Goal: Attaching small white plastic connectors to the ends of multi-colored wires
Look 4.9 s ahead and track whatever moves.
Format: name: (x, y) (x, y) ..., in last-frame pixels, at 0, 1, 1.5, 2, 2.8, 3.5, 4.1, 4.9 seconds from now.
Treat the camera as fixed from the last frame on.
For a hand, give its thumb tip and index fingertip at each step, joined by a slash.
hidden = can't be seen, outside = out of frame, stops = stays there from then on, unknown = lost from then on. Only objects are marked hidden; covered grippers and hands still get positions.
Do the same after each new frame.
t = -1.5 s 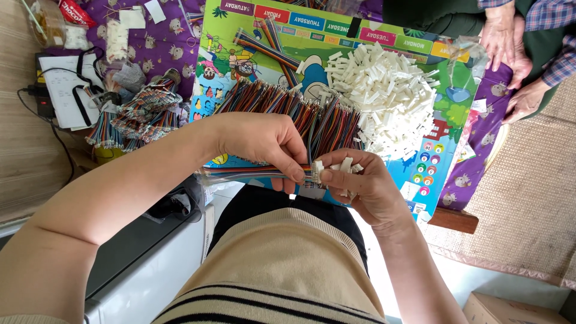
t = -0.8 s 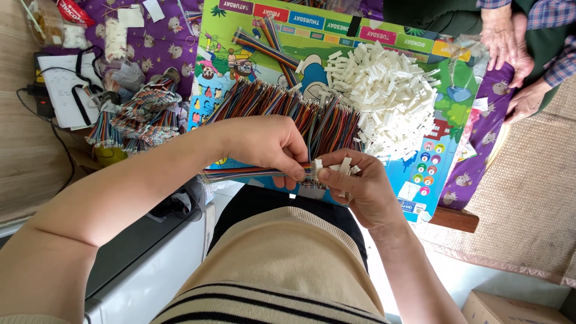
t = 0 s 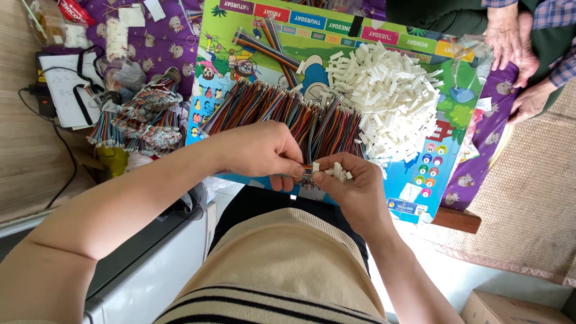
multicolored ribbon cable: (270, 171) (287, 161) (291, 167) (289, 170) (291, 168) (253, 57) stops
multicolored ribbon cable: hidden hidden hidden hidden hidden hidden (341, 145) (317, 125)
handful of white plastic connectors: (339, 172) (347, 168) (350, 171) (349, 172) (346, 170) (375, 178) (381, 197) (339, 201)
left hand: (302, 172)/(307, 183) (303, 145)/(300, 160) (306, 146)/(302, 162) (304, 151)/(305, 165) (308, 158)/(305, 172) (312, 173)/(320, 170) (307, 122)/(305, 134) (322, 76)/(336, 81)
right hand: (317, 170)/(317, 164) (321, 166)/(324, 160) (325, 169)/(325, 160) (324, 173)/(324, 163) (320, 168)/(321, 162) (372, 153)/(362, 147) (370, 178)/(372, 198) (321, 186)/(322, 195)

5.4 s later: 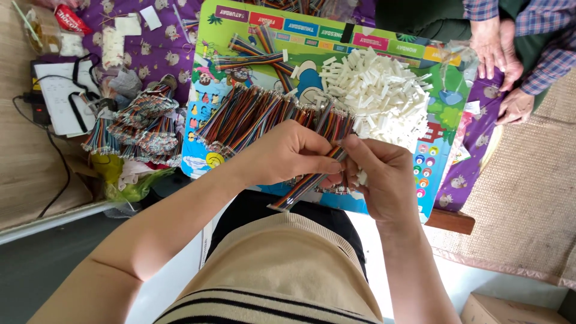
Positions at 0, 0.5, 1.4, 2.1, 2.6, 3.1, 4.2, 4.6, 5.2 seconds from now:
multicolored ribbon cable: (311, 178) (304, 179) (304, 167) (303, 190) (299, 190) (294, 184) (290, 186) (284, 184) (269, 178)
handful of white plastic connectors: (361, 177) (358, 179) (356, 183) (351, 187) (344, 189) (345, 190) (341, 189) (348, 195) (350, 193)
left hand: (341, 168)/(325, 180) (335, 170)/(331, 179) (334, 161)/(330, 175) (331, 183)/(332, 188) (328, 184)/(326, 188) (328, 170)/(328, 182) (324, 185)/(325, 191) (320, 182)/(319, 186) (311, 181)/(311, 185)
right hand: (347, 137)/(341, 162) (343, 141)/(339, 160) (349, 142)/(339, 154) (339, 146)/(332, 161) (335, 146)/(328, 156) (339, 149)/(329, 159) (331, 167)/(315, 156) (335, 175)/(324, 165) (332, 174)/(324, 165)

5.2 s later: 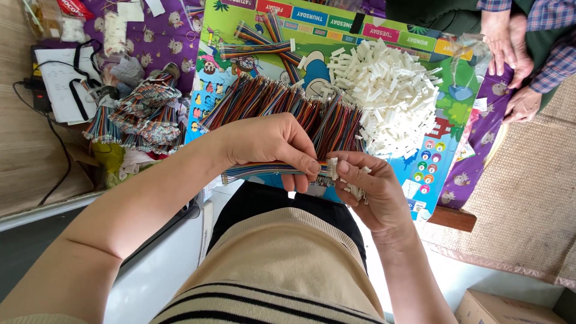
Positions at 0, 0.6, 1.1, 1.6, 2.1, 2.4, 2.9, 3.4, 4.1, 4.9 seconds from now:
handful of white plastic connectors: (356, 186) (355, 187) (353, 182) (351, 174) (352, 185) (353, 185) (353, 186) (351, 186) (352, 190) (352, 184)
right hand: (339, 167)/(331, 157) (335, 176)/(329, 161) (330, 176)/(328, 165) (328, 175)/(328, 164) (329, 179)/(327, 167) (327, 179)/(327, 167) (327, 180)/(327, 168) (325, 181)/(325, 167) (330, 180)/(324, 167) (328, 180)/(329, 168)

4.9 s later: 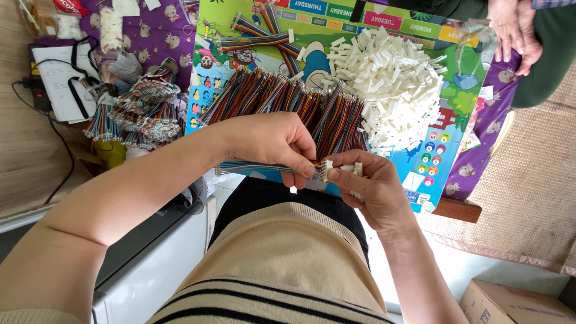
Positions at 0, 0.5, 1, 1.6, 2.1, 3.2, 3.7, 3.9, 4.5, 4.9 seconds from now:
multicolored ribbon cable: (270, 167) (282, 168) (289, 165) (294, 159) (293, 159) (264, 32) stops
multicolored ribbon cable: hidden hidden hidden hidden hidden hidden (304, 148) (312, 130) (321, 112) (342, 101)
handful of white plastic connectors: (354, 178) (357, 175) (354, 170) (353, 166) (350, 170) (387, 164) (326, 183) (332, 182) (346, 189) (345, 188)
left hand: (314, 176)/(316, 179) (321, 171)/(319, 181) (321, 170)/(316, 183) (322, 162)/(313, 178) (314, 148)/(309, 163) (291, 145)/(286, 124) (294, 151)/(290, 155) (311, 168)/(308, 166) (323, 147)/(326, 148) (335, 159)/(345, 158)
right hand: (329, 175)/(330, 163) (330, 167)/(332, 161) (326, 167)/(328, 160) (328, 160)/(330, 154) (325, 161)/(327, 154) (386, 136)/(374, 131) (314, 148)/(298, 169) (318, 155)/(308, 169) (334, 162)/(321, 174) (332, 161)/(324, 164)

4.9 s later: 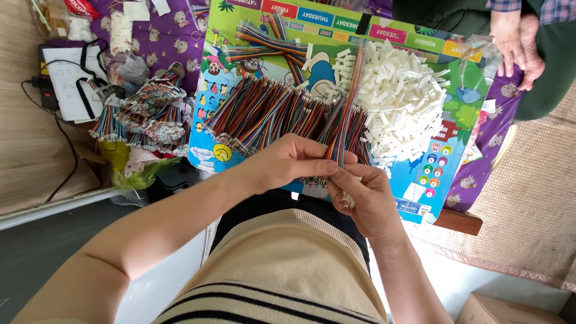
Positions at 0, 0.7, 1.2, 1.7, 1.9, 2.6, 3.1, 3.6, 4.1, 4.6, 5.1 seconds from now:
multicolored ribbon cable: (347, 112) (306, 169) (302, 179) (298, 180) (299, 180) (294, 171) (293, 172) (295, 171) (295, 185) (297, 177) (281, 175)
handful of white plastic connectors: (347, 198) (373, 180) (366, 182) (363, 183) (364, 182) (356, 188) (359, 190) (354, 193) (357, 185) (347, 195) (363, 196)
left hand: (338, 169)/(348, 168) (350, 151)/(346, 162) (343, 173)/(342, 179) (340, 170)/(341, 175) (341, 172)/(343, 178) (331, 166)/(334, 172) (329, 167)/(331, 172) (330, 164)/(330, 169) (328, 184)/(331, 189) (329, 174)/(333, 177) (322, 184)/(322, 186)
right hand: (335, 170)/(327, 173) (370, 139)/(351, 152) (352, 140)/(344, 146) (355, 144)/(343, 153) (357, 142)/(347, 154) (351, 145)/(340, 156) (357, 159)/(333, 153) (347, 159)/(333, 147) (355, 164)/(346, 154) (339, 167)/(330, 162) (347, 176)/(338, 168)

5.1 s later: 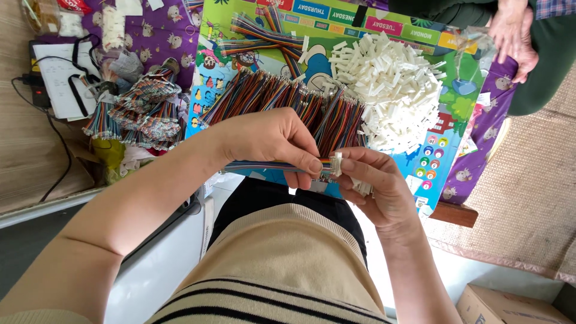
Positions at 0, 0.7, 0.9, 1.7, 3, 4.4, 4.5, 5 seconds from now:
multicolored ribbon cable: (279, 167) (273, 169) (273, 171) (276, 164) (278, 168) (282, 46) (270, 25) (270, 25)
handful of white plastic connectors: (361, 186) (360, 192) (361, 193) (359, 189) (355, 175) (351, 166) (360, 168) (315, 186)
left hand: (321, 174)/(321, 176) (315, 180)/(314, 183) (314, 181)/(314, 185) (316, 174)/(318, 178) (311, 170)/(308, 185) (295, 43)/(291, 54) (294, 57)/(293, 49) (283, 160)/(276, 168)
right hand: (345, 167)/(336, 159) (338, 174)/(333, 162) (339, 176)/(333, 164) (336, 171)/(332, 161) (324, 170)/(325, 163) (350, 129)/(344, 143) (366, 129)/(359, 146) (297, 160)/(290, 174)

